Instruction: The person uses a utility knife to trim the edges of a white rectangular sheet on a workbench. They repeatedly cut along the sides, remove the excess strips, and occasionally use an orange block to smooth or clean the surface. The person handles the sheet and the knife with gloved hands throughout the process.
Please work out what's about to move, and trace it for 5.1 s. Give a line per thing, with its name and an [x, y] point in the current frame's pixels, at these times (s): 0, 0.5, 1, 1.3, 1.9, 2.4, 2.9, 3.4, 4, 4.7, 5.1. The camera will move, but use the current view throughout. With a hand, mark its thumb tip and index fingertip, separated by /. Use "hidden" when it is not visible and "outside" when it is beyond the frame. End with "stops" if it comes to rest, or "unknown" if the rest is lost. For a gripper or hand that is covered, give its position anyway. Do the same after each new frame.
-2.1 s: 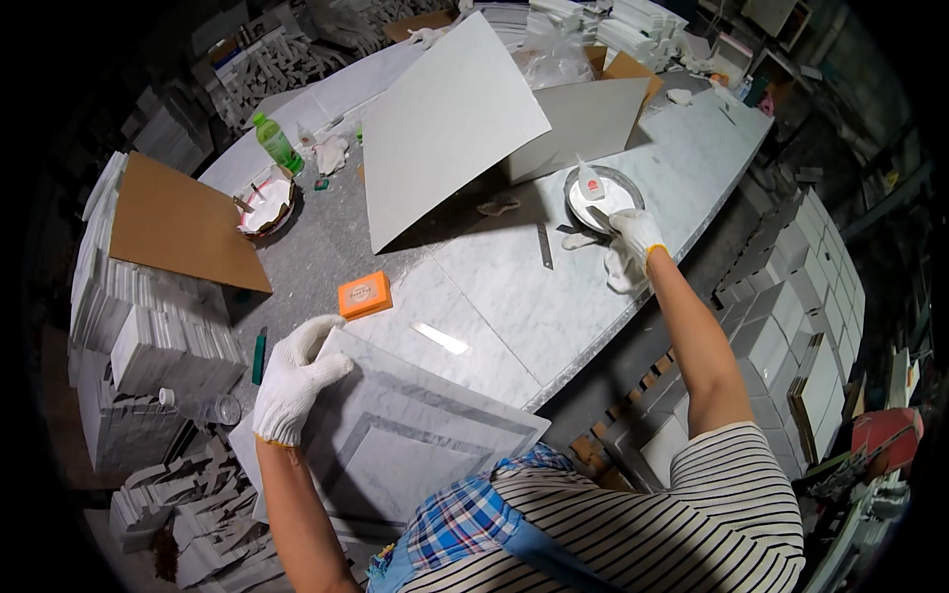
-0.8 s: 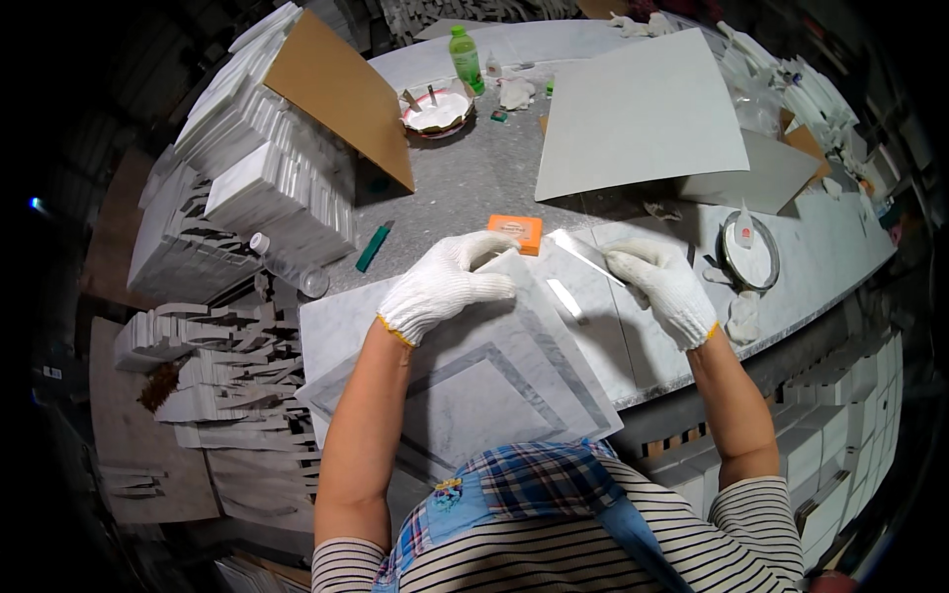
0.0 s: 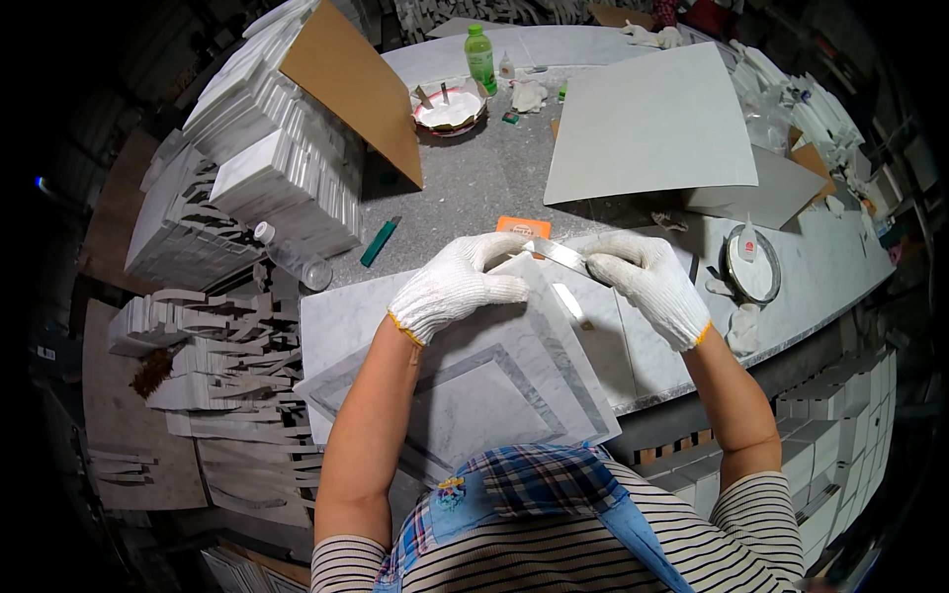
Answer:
square marble tile with gray inlaid borders: [466, 411] [466, 411] [467, 413] [470, 412] [477, 410] [493, 410] [493, 408] [471, 399] stops
flat metal utility blade: [564, 256] [565, 255] [583, 249] [604, 263] [675, 280] [745, 283] [742, 280] [697, 257] [550, 254] stops
left hand: [532, 296]/[524, 251] [528, 295]/[521, 251] [527, 296]/[522, 252] [526, 295]/[521, 250] [522, 278]/[516, 262] [504, 268]/[507, 254] [503, 264]/[505, 253] [515, 262]/[506, 252] stops
right hand: [596, 265]/[583, 260] [595, 262]/[583, 255] [613, 259]/[602, 250] [631, 272]/[621, 270] [685, 296]/[679, 292] [751, 288]/[746, 288] [746, 283]/[740, 283] [707, 273]/[698, 267] [571, 265]/[562, 263] stops

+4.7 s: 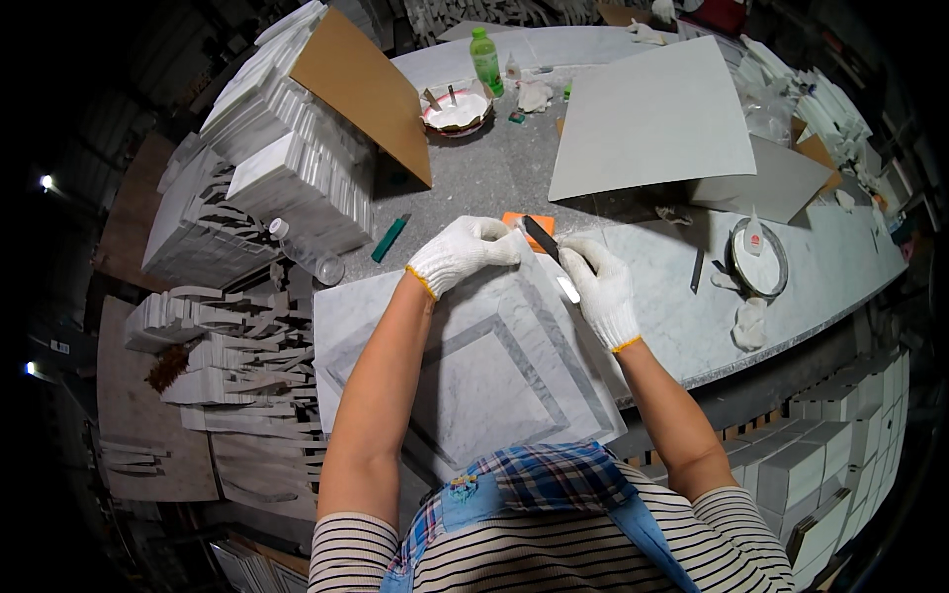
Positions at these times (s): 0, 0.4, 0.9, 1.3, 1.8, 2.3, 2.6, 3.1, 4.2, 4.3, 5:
flat metal utility blade: [544, 239] [543, 241] [562, 269] [640, 327] [647, 332] stops
small translucent glue bottle with red label: [753, 237] [753, 237] [753, 237] [753, 237] [753, 237] [752, 231] [752, 227] [751, 220] [567, 237] stops
left hand: [518, 256]/[513, 251] [517, 258]/[513, 251] [513, 260]/[512, 250] [510, 261]/[509, 254] [522, 255]/[519, 251] [528, 248]/[519, 252] [537, 247]/[532, 242] [521, 254]/[512, 250] [526, 250]/[516, 244] [526, 249]/[516, 243] [526, 252]/[519, 234]
right hand: [565, 255]/[563, 246] [566, 258]/[561, 251] [584, 282]/[578, 278] [652, 337]/[652, 335] [753, 235]/[755, 238] [748, 235]/[755, 223] [762, 235]/[767, 236] [741, 225]/[746, 219] [575, 241]/[581, 226] stops

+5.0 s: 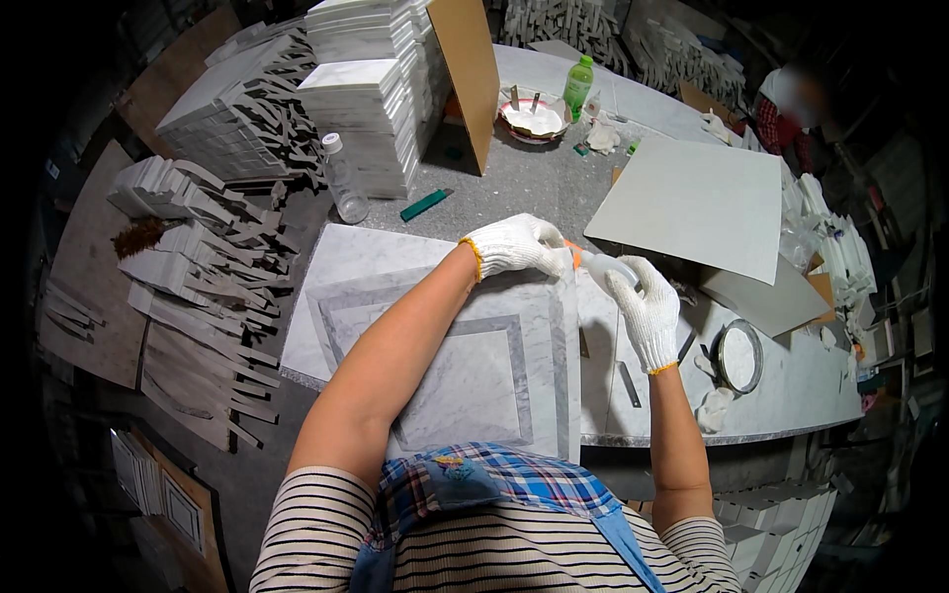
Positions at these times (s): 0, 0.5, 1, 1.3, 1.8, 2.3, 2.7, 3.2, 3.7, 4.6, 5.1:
square marble tile with gray inlaid borders: [454, 380] [454, 378] [478, 387] [474, 387] [478, 391] [474, 386] [474, 388] [477, 387] [476, 388] [476, 390] [477, 382]
flat metal utility blade: [629, 384] [629, 384] [629, 384] [629, 384] [629, 384] [627, 407] [635, 418] [631, 417] [724, 364] [723, 356] [728, 346]
small translucent glue bottle with red label: [607, 270] [619, 267] [752, 329] [739, 331] stops
left hand: [565, 271]/[557, 252] [564, 269]/[555, 249] [549, 270]/[546, 253] [538, 268]/[543, 249] [543, 265]/[543, 245] [539, 265]/[538, 241] [535, 265]/[539, 243] [538, 264]/[541, 245] [538, 265]/[540, 246] [543, 268]/[542, 249] [543, 271]/[542, 248]
right hand: [610, 276]/[618, 264] [626, 273]/[630, 262] [747, 331]/[745, 329] [739, 333]/[744, 336] [731, 342]/[736, 335] [624, 416]/[629, 411] [623, 433]/[633, 426] [621, 431]/[625, 426] [719, 376]/[719, 373] [728, 362]/[724, 359] [735, 354]/[730, 349]

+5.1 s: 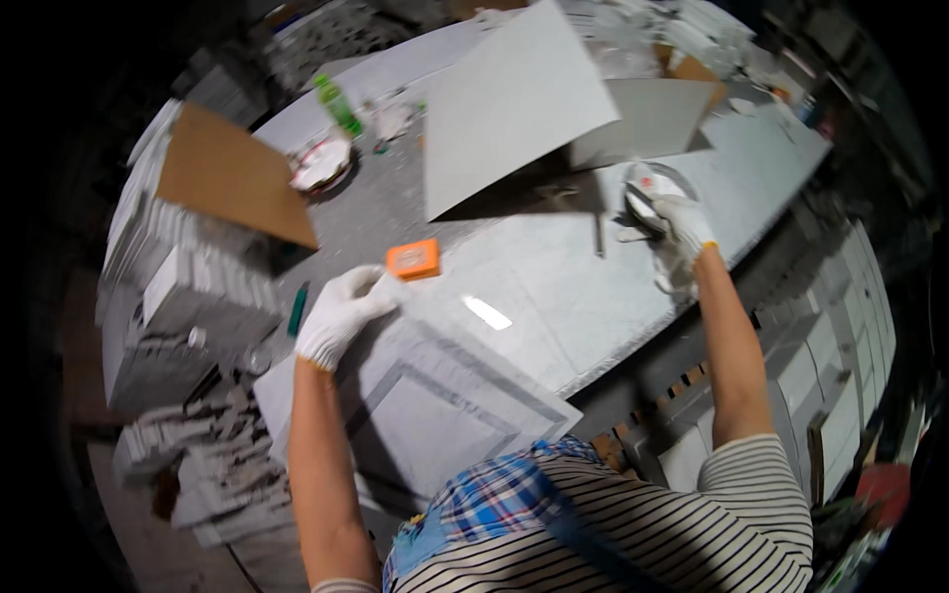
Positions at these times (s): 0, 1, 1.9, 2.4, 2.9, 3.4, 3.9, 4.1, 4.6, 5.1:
flat metal utility blade: [642, 202] [417, 261] [422, 256] [529, 265] [571, 297] stops
small translucent glue bottle with red label: [644, 179] [644, 179] [644, 179] [644, 179] [644, 179] [649, 179] [557, 216] [482, 246] [452, 250] [452, 250]
right hand: [657, 202]/[650, 201] [454, 255]/[448, 254] [455, 248]/[454, 244] [553, 270]/[549, 267] [632, 206]/[639, 193] [648, 184]/[659, 173] [556, 226]/[554, 212] [489, 253]/[486, 238] [452, 249]/[453, 243] [451, 249]/[454, 239]

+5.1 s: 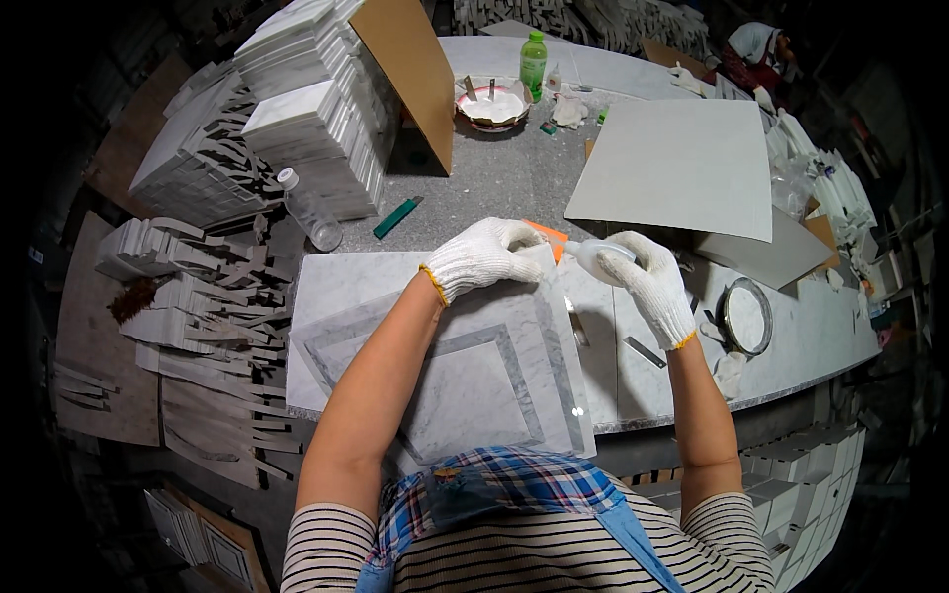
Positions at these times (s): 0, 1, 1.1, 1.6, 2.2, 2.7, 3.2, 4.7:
square marble tile with gray inlaid borders: [457, 390] [456, 391] [458, 391] [479, 397] [481, 401] [480, 400] [471, 391] [470, 396]
flat metal utility blade: [645, 351] [645, 351] [645, 351] [645, 351] [645, 351] [641, 351] [651, 397] [723, 307]
small translucent glue bottle with red label: [601, 258] [607, 254] [619, 251] [749, 295] stops
left hand: [539, 277]/[535, 250] [538, 275]/[534, 249] [539, 275]/[534, 248] [525, 273]/[523, 249] [521, 277]/[524, 254] [524, 272]/[520, 243] [533, 273]/[521, 258] [527, 279]/[507, 266]
right hand: [606, 258]/[603, 250] [614, 254]/[609, 247] [627, 254]/[622, 246] [744, 297]/[743, 297] [743, 302]/[753, 290] [645, 363]/[650, 355] [653, 410]/[658, 405] [721, 327]/[716, 324]

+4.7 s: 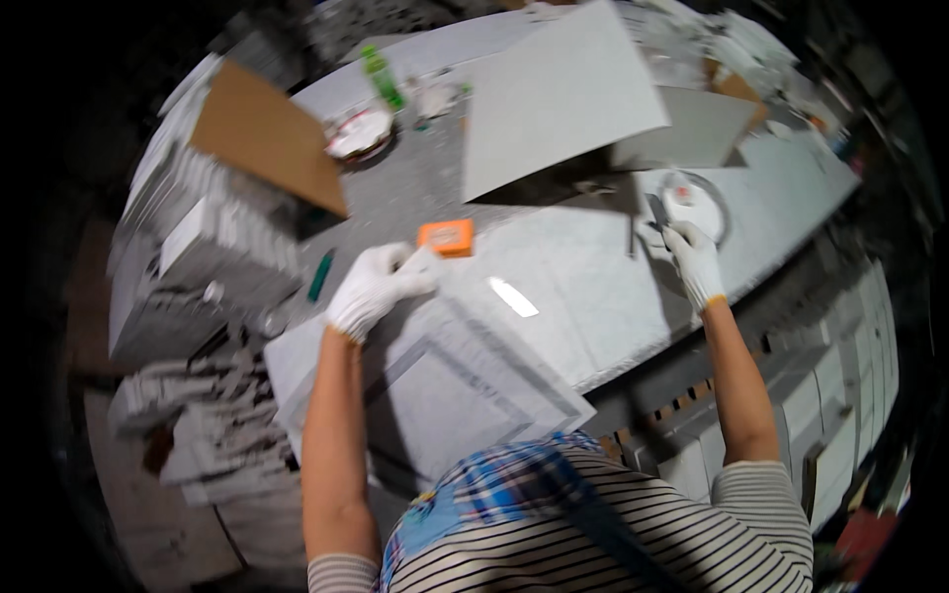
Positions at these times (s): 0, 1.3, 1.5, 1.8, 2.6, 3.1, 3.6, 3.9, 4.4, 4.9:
flat metal utility blade: [660, 213] [456, 259] [447, 264] [449, 265] [445, 265] [446, 265] [462, 246] [447, 225] [417, 252] [421, 250]
left hand: [433, 283]/[416, 278] [404, 273]/[397, 291] [406, 272]/[396, 295] [406, 270]/[397, 294] [408, 269]/[395, 294] [407, 271]/[396, 294] [409, 272]/[401, 295] [396, 266]/[397, 298] [397, 264]/[399, 293] [412, 268]/[402, 296]
right hand: [668, 234]/[664, 232] [465, 288]/[469, 276] [455, 293]/[460, 260] [453, 293]/[459, 248] [449, 290]/[455, 247] [453, 289]/[452, 242] [474, 276]/[483, 226] [478, 224]/[471, 215] [434, 228]/[424, 226] [433, 227]/[426, 229]

